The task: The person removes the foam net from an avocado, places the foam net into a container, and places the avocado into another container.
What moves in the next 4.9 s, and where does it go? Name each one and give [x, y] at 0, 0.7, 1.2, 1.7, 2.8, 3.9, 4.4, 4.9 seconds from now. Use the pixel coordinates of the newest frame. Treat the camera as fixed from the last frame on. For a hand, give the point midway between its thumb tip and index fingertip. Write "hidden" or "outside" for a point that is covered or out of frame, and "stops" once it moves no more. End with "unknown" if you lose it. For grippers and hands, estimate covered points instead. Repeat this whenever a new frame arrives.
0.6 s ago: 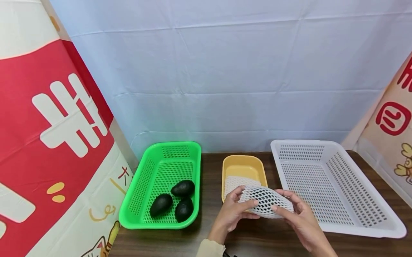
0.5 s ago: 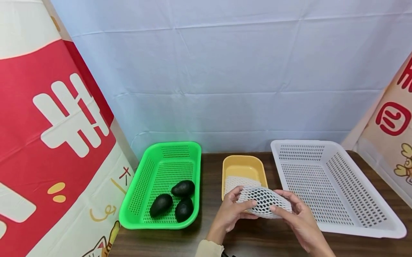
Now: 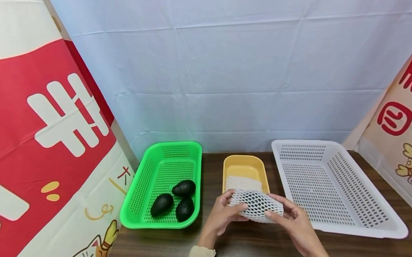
white foam net: [256, 206] [249, 219] [245, 233] [241, 242] [238, 243] [240, 244] stops
dark green avocado: [255, 205] [248, 218] [244, 232] [239, 241] [237, 243] [238, 244] [236, 244] [235, 244]
left hand: [250, 200] [242, 212] [239, 226] [235, 236] [233, 239] [228, 243] unknown
right hand: [272, 203] [267, 216] [261, 227] [257, 238] unknown

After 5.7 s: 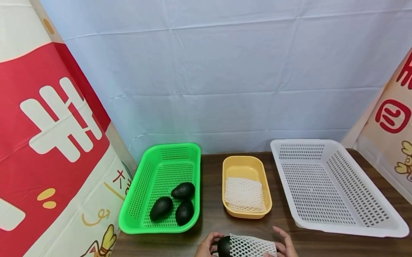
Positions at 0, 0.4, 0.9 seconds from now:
white foam net: [251, 247] [253, 245] [264, 229]
dark green avocado: [234, 247] [233, 246] [219, 241]
left hand: [228, 247] [230, 245] [219, 238]
right hand: [273, 238] [275, 240] [284, 225]

